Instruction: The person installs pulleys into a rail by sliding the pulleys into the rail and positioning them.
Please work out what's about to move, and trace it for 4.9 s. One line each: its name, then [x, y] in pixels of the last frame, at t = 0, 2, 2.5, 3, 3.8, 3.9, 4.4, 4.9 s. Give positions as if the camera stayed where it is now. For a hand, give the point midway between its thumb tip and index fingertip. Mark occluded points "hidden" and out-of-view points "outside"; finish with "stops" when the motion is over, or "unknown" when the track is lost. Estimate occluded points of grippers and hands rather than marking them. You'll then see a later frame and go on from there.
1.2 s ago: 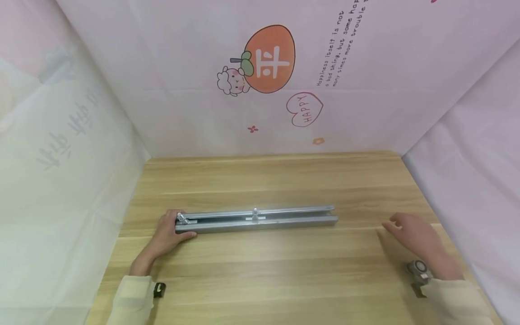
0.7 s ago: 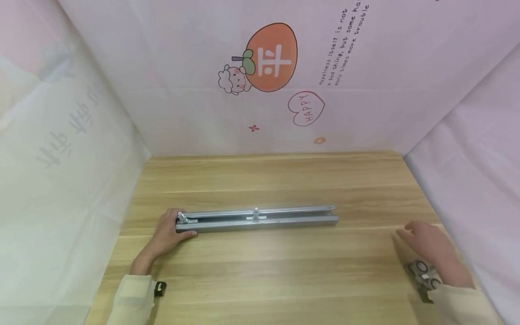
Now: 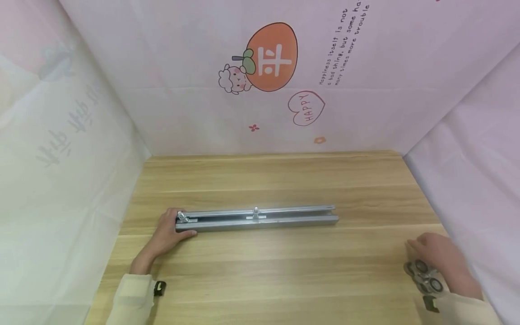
four-wheel metal pulley with bolt: [424, 276] [424, 276] hidden hidden [411, 250] [409, 248] [402, 237] [397, 230]

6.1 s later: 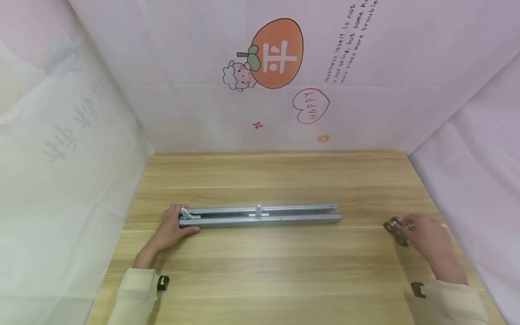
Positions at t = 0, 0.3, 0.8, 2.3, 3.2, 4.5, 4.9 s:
four-wheel metal pulley with bolt: [398, 230] [398, 230] [398, 231] [369, 218] [348, 212] [345, 212] [343, 212]
right hand: [404, 227] [405, 229] [406, 229] [380, 218] [357, 212] [348, 210] [347, 210]

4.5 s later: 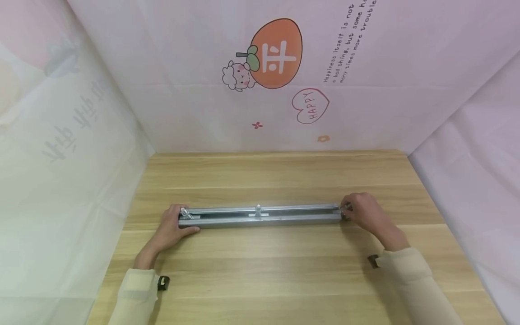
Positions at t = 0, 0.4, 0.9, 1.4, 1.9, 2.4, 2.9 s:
four-wheel metal pulley with bolt: [344, 212] [343, 212] [337, 211] [332, 212] [328, 212] [324, 211] [324, 211]
right hand: [347, 210] [346, 210] [342, 210] [338, 210] [333, 210] [329, 210] [327, 209]

